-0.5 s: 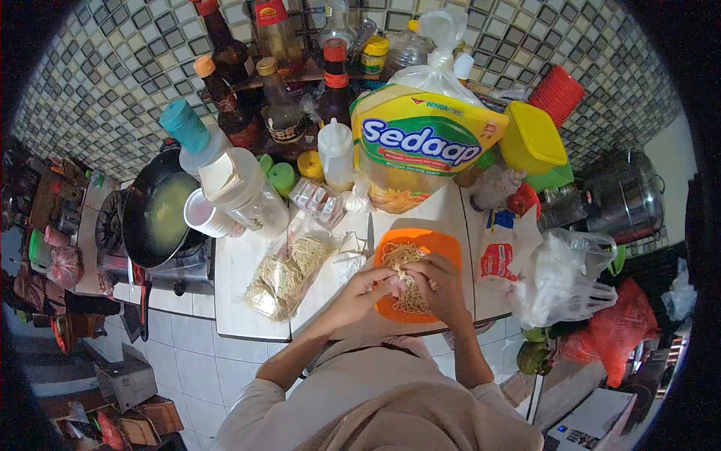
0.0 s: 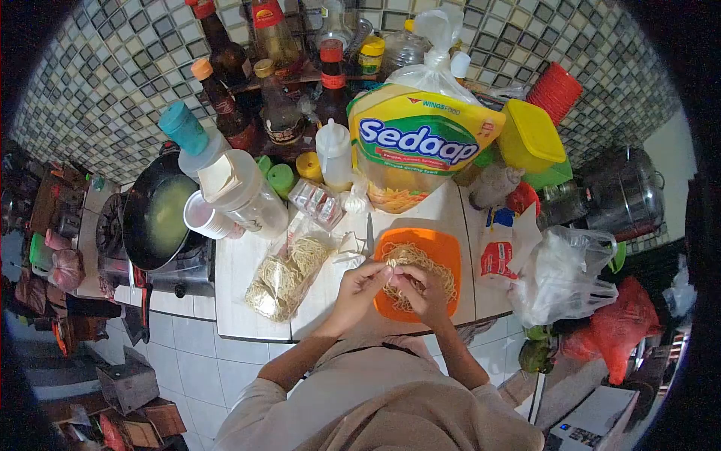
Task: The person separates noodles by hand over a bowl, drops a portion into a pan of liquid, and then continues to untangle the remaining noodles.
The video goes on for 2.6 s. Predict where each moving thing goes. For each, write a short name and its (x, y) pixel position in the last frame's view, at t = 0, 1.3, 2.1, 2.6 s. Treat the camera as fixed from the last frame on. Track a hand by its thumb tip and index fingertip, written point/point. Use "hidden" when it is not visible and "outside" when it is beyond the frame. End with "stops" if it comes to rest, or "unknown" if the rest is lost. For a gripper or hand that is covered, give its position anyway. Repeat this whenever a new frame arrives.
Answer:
clump of dry noodles: (394, 271) (402, 276) (393, 285) (374, 282)
left hand: (387, 271)/(397, 270) (393, 278)/(397, 271) (380, 297)/(391, 285) (366, 287)/(369, 272)
right hand: (397, 279)/(393, 271) (400, 285)/(407, 275) (384, 285)/(383, 274) (372, 279)/(374, 270)

